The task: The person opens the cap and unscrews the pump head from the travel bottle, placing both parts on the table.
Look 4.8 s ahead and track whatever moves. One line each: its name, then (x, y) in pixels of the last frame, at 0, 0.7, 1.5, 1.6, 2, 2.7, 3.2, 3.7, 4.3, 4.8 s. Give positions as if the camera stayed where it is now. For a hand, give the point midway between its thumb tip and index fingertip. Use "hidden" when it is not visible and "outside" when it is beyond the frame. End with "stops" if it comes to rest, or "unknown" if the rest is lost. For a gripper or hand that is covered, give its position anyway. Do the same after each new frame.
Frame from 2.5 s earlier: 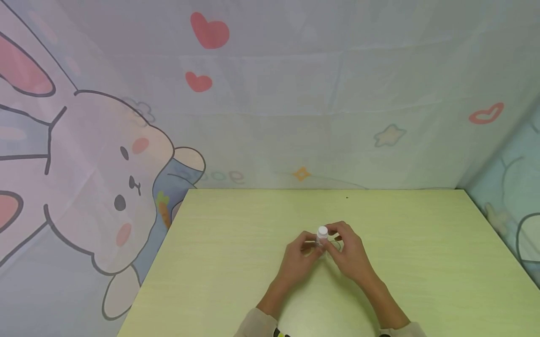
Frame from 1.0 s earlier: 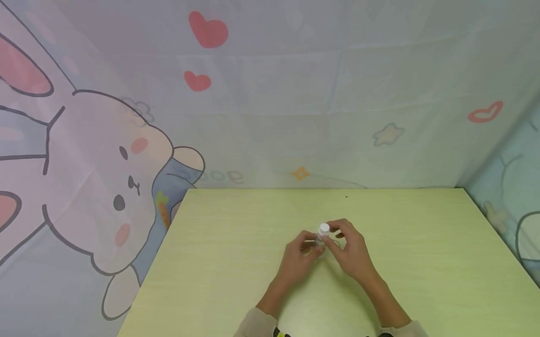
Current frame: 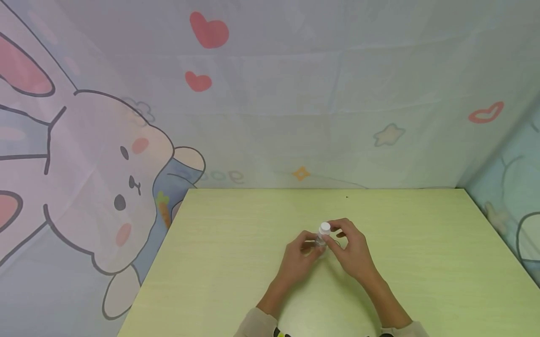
white pump head: (325, 229) (325, 228) (326, 227) (326, 226) (328, 225) (329, 226) (332, 226) (333, 227) (338, 229) (340, 230)
right hand: (319, 228) (319, 226) (321, 224) (322, 224) (324, 222) (325, 222) (327, 223) (329, 223) (333, 223) (335, 224)

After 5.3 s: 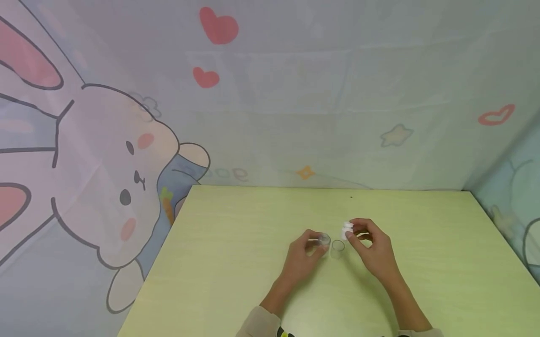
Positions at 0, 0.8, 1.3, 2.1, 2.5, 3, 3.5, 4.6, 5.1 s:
white pump head: (347, 230) (348, 231) (351, 232) (352, 234) (352, 236) (351, 238) (352, 240) (350, 245) (350, 247)
right hand: (341, 224) (343, 225) (345, 226) (346, 228) (346, 229) (346, 231) (346, 234) (344, 238) (345, 240)

